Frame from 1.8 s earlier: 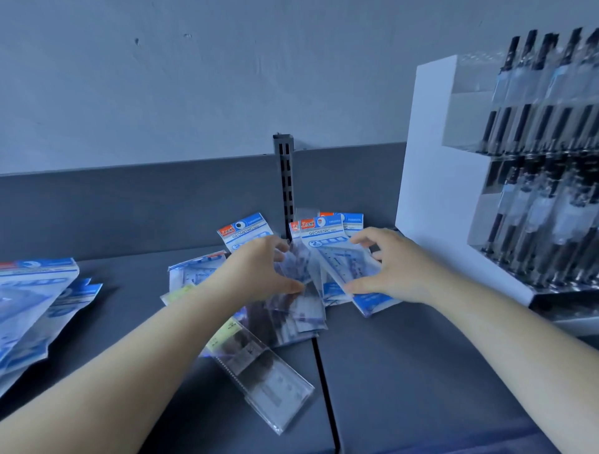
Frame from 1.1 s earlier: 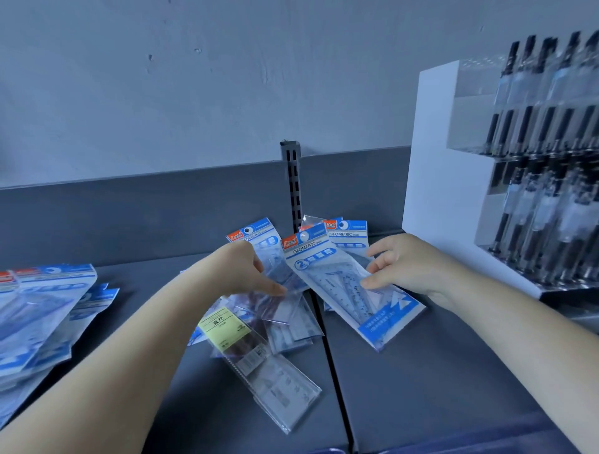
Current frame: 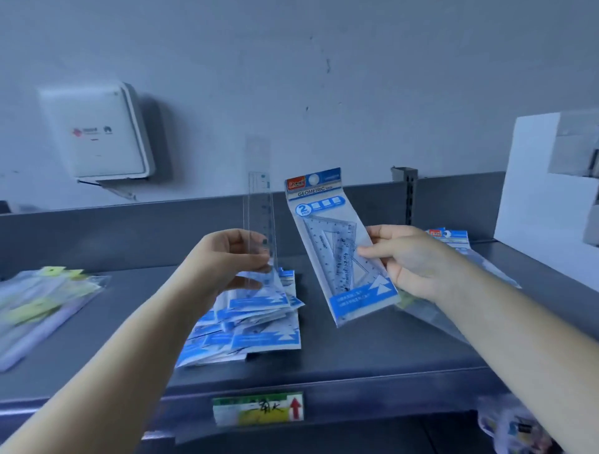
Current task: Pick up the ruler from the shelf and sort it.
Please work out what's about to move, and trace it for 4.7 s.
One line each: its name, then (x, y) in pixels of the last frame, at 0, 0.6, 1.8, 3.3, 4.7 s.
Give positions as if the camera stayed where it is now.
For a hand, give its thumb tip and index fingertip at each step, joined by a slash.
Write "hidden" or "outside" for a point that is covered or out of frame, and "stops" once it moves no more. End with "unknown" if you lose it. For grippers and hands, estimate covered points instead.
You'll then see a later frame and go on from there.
blue set-square pack: (339, 246) (258, 287) stops
blue set-square pack: (458, 243) (458, 243) (458, 243) (458, 243) (463, 281)
clear ruler in sleeve: (260, 220) (128, 268) (4, 329) hidden hidden
left hand: (266, 260)/(268, 245) (142, 298)/(140, 275) outside/(3, 272) (436, 260)/(428, 250) (397, 275)/(396, 256)
right hand: (355, 255)/(344, 239) (258, 258)/(268, 223) (65, 287)/(68, 277) (474, 267)/(471, 259) (456, 290)/(446, 243)

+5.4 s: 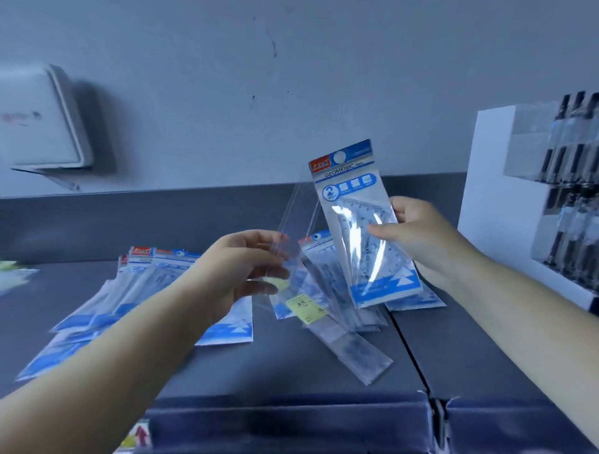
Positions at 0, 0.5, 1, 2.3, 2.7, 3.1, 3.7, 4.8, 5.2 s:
blue set-square pack: (363, 225) (172, 250) (114, 263) (108, 305) stops
blue set-square pack: (412, 298) (412, 298) (412, 298) (412, 298) (412, 298) (412, 298) (412, 298) (412, 298) (389, 291)
clear ruler in sleeve: (290, 239) (38, 265) outside outside hidden hidden hidden hidden hidden
clear ruler in sleeve: hidden hidden hidden hidden hidden hidden hidden (354, 299) (338, 289)
left hand: (278, 264)/(293, 246) (34, 301)/(36, 275) outside outside outside (78, 286)/(100, 264) (272, 297)/(278, 276) (369, 290)/(336, 281) (352, 284)/(332, 254)
right hand: (365, 229)/(360, 216) (168, 252)/(158, 235) (90, 236)/(142, 209) outside outside (102, 294)/(116, 277) (307, 315)/(316, 290) (377, 285)/(378, 260) (377, 302)/(373, 257)

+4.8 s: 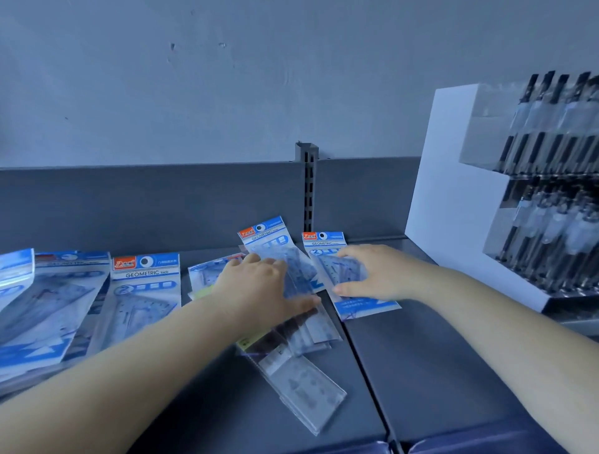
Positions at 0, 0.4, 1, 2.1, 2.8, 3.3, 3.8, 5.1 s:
blue set-square pack: (348, 275) (342, 285) (338, 268) (99, 243) outside stops
clear ruler in sleeve: (304, 304) (286, 292) (279, 275) outside outside outside outside hidden
left hand: (321, 294)/(283, 284) (302, 286)/(280, 249) (273, 284)/(269, 251) outside outside outside outside outside
right hand: (329, 286)/(330, 254) (330, 307)/(325, 252) (335, 278)/(341, 227) (93, 271)/(86, 247) outside/(35, 226) outside outside outside/(54, 392)

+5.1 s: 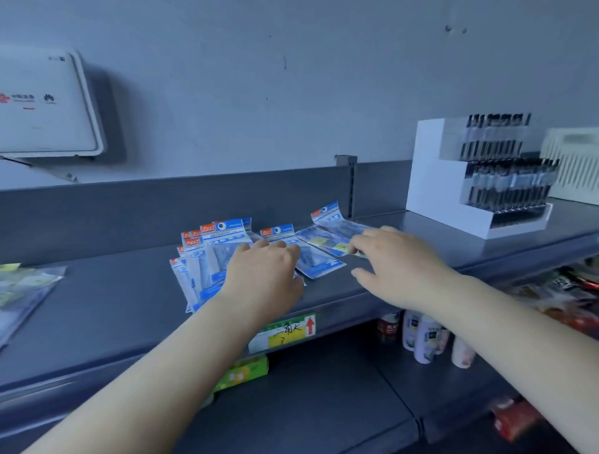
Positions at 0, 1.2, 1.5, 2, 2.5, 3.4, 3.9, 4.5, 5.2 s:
blue set-square pack: (342, 227) (342, 227) (350, 226) (363, 224) (369, 222) (338, 190) (250, 203) (240, 250) (240, 250)
clear ruler in sleeve: hidden (375, 241) (373, 231) (379, 232) (372, 219) (376, 196) (326, 212) (173, 237) outside
clear ruler with yellow label: (377, 255) (377, 255) (372, 245) (383, 243) (373, 242) stops
left hand: (300, 262)/(296, 248) (374, 243)/(356, 238) (374, 238)/(357, 234) (385, 238)/(372, 222) (370, 234)/(357, 221) (350, 205)/(347, 197) (260, 224)/(262, 212) (169, 252)/(166, 246) outside
right hand: (346, 257)/(342, 241) (359, 235)/(374, 233) (362, 234)/(377, 234) (375, 224)/(378, 216) (385, 209)/(383, 203) (368, 192)/(371, 184) (317, 189)/(319, 178) (171, 212)/(179, 200) outside

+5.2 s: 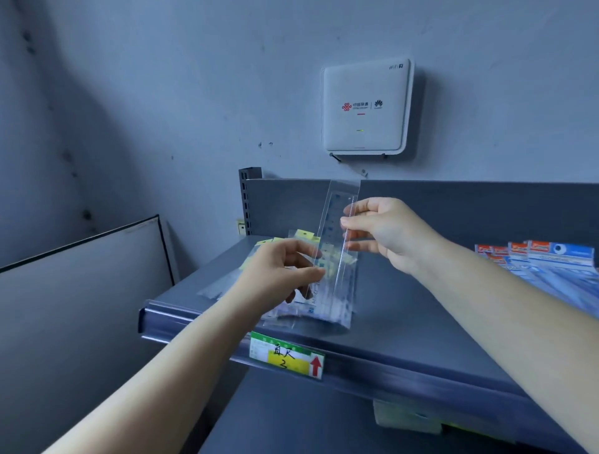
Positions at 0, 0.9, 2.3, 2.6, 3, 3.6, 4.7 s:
clear ruler in sleeve: (333, 251) (291, 269) hidden hidden hidden hidden hidden
clear ruler in sleeve: outside outside outside outside outside outside (592, 303)
clear ruler with yellow label: outside outside outside outside outside outside (473, 302)
left hand: (322, 271)/(321, 262) (390, 255)/(390, 241) outside outside outside outside (489, 351)/(499, 317)
right hand: (340, 223)/(342, 217) (458, 243)/(453, 232) outside outside outside outside (574, 316)/(581, 286)

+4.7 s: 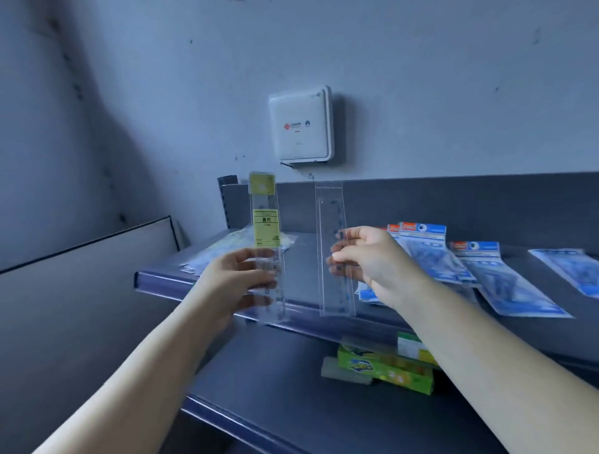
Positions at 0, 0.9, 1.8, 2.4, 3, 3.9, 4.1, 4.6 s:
blue set-square pack: (573, 270) (573, 270) (573, 270) (573, 270) (573, 270) (573, 270) (573, 270) outside
clear ruler in sleeve: (334, 248) (254, 223) (233, 246) hidden hidden hidden hidden hidden
clear ruler with yellow label: (268, 248) (226, 227) (277, 258) (277, 258) (277, 258) hidden hidden hidden
left hand: (274, 274)/(279, 255) (224, 237)/(225, 226) (224, 223)/(230, 219) (338, 248)/(348, 235) (525, 294)/(529, 277) (590, 273)/(585, 270) (596, 278)/(578, 280) outside
right hand: (333, 257)/(334, 239) (253, 224)/(253, 210) (257, 229)/(262, 220) (377, 257)/(380, 245) outside outside outside outside

